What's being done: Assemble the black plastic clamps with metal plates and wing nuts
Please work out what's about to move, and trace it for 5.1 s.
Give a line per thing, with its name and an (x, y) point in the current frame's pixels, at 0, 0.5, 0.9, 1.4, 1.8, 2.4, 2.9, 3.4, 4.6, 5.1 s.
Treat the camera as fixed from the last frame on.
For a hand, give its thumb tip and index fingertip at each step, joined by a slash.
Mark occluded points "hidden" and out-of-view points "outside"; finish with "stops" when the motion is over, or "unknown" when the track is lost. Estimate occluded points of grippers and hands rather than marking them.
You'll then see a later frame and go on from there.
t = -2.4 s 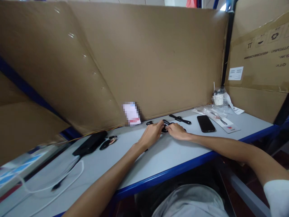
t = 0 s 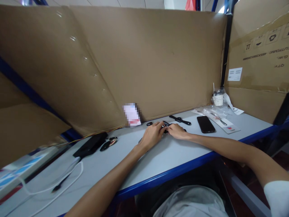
right hand: (167, 128)/(167, 133) (165, 128)/(167, 133) (166, 128)/(167, 133) (166, 128)/(167, 134) (167, 128)/(167, 133) (167, 128)/(167, 134) (167, 128)/(167, 133) (166, 128)/(165, 128) stops

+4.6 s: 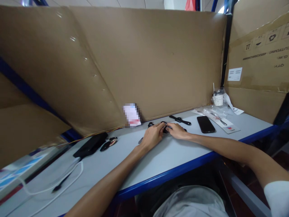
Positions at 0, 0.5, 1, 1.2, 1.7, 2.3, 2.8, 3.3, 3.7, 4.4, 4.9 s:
left hand: (161, 129)/(165, 128) (161, 129)/(165, 128) (162, 129)/(163, 129) (162, 128)/(165, 129) (163, 128)/(162, 130) (164, 128)/(163, 128) (163, 128)/(164, 126) (165, 130)/(165, 126) (165, 132)/(161, 129) stops
right hand: (167, 128)/(164, 128) (166, 129)/(163, 128) (166, 129)/(164, 128) (166, 129)/(163, 128) (165, 129)/(165, 130) (166, 128)/(165, 131) (166, 129)/(166, 131) (166, 128)/(166, 132) (166, 127)/(171, 131) (168, 132)/(164, 130) (167, 130)/(171, 135)

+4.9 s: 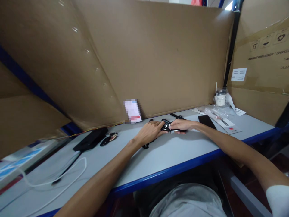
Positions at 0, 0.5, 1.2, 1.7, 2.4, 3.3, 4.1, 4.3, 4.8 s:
left hand: (168, 131)/(163, 128) (165, 125)/(162, 124) (164, 127)/(166, 126) (165, 127)/(166, 128) (165, 125)/(161, 127) (165, 126)/(166, 123) (169, 126)/(162, 124) stops
right hand: (169, 128)/(172, 133) (166, 126)/(168, 131) (167, 126)/(169, 132) (168, 127)/(168, 132) (166, 127)/(168, 133) (166, 127)/(171, 131) (168, 122)/(167, 121) (168, 121)/(166, 119) (169, 119)/(168, 119)

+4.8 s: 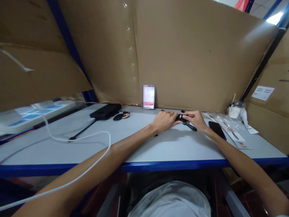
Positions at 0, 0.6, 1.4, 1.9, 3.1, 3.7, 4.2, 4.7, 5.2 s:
black watch-like strap piece: (180, 118) (181, 121) (195, 118) (187, 119) (184, 120) (183, 118) (185, 118) (180, 112) (179, 112)
right hand: (183, 116)/(181, 116) (181, 120)/(186, 126) (199, 116)/(201, 120) (192, 118)/(193, 121) (187, 118)/(192, 122) (184, 123)/(186, 121) (186, 123)/(188, 126) (184, 117)/(183, 115) (182, 115)/(182, 118)

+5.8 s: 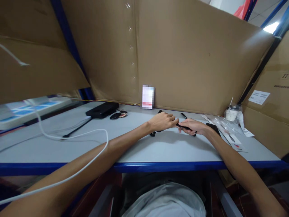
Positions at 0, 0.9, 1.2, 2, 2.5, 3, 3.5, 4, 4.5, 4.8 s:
black watch-like strap piece: (178, 124) (181, 113) (181, 113) (179, 114) (177, 115) (177, 115) (178, 115) (179, 114) (184, 113) (182, 113)
left hand: (178, 125)/(175, 122) (171, 124)/(170, 119) (172, 123)/(171, 120) (171, 123)/(170, 122) (169, 124)/(170, 117) (170, 122)/(171, 123) (169, 120)/(169, 122) (169, 123)/(170, 122) (170, 119)/(169, 121) (171, 117)/(172, 119)
right hand: (177, 122)/(180, 130) (182, 114)/(184, 120) (182, 114)/(184, 120) (181, 116)/(182, 121) (180, 117)/(181, 123) (179, 118)/(181, 123) (179, 117)/(181, 123) (180, 116)/(181, 122) (185, 114)/(186, 117) (183, 115)/(184, 116)

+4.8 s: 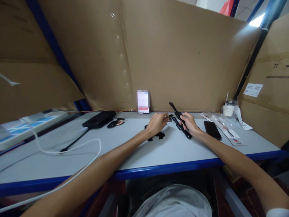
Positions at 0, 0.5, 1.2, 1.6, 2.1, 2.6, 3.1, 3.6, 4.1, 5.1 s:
black watch-like strap piece: (178, 114) (178, 114) (177, 114) (176, 115) (174, 116) (174, 116) (173, 118) (172, 118) (172, 117) (179, 113)
small metal plate: hidden (168, 120) (173, 120) (174, 119) (173, 120) (172, 120) (171, 120) (171, 120) (171, 119) hidden
left hand: (168, 118)/(169, 121) (170, 119)/(167, 118) (176, 118)/(169, 119) (176, 118)/(170, 119) (176, 118)/(169, 119) (177, 120)/(173, 120) (176, 119)/(172, 121) (175, 118)/(172, 121) (174, 117)/(171, 120) (170, 126)/(170, 125)
right hand: (180, 115)/(181, 116) (180, 116)/(182, 115) (178, 116)/(181, 116) (179, 116)/(181, 117) (176, 116)/(178, 117) (176, 115)/(178, 118) (176, 116)/(177, 118) (174, 117)/(176, 120) (173, 117)/(174, 124) (181, 113)/(180, 119)

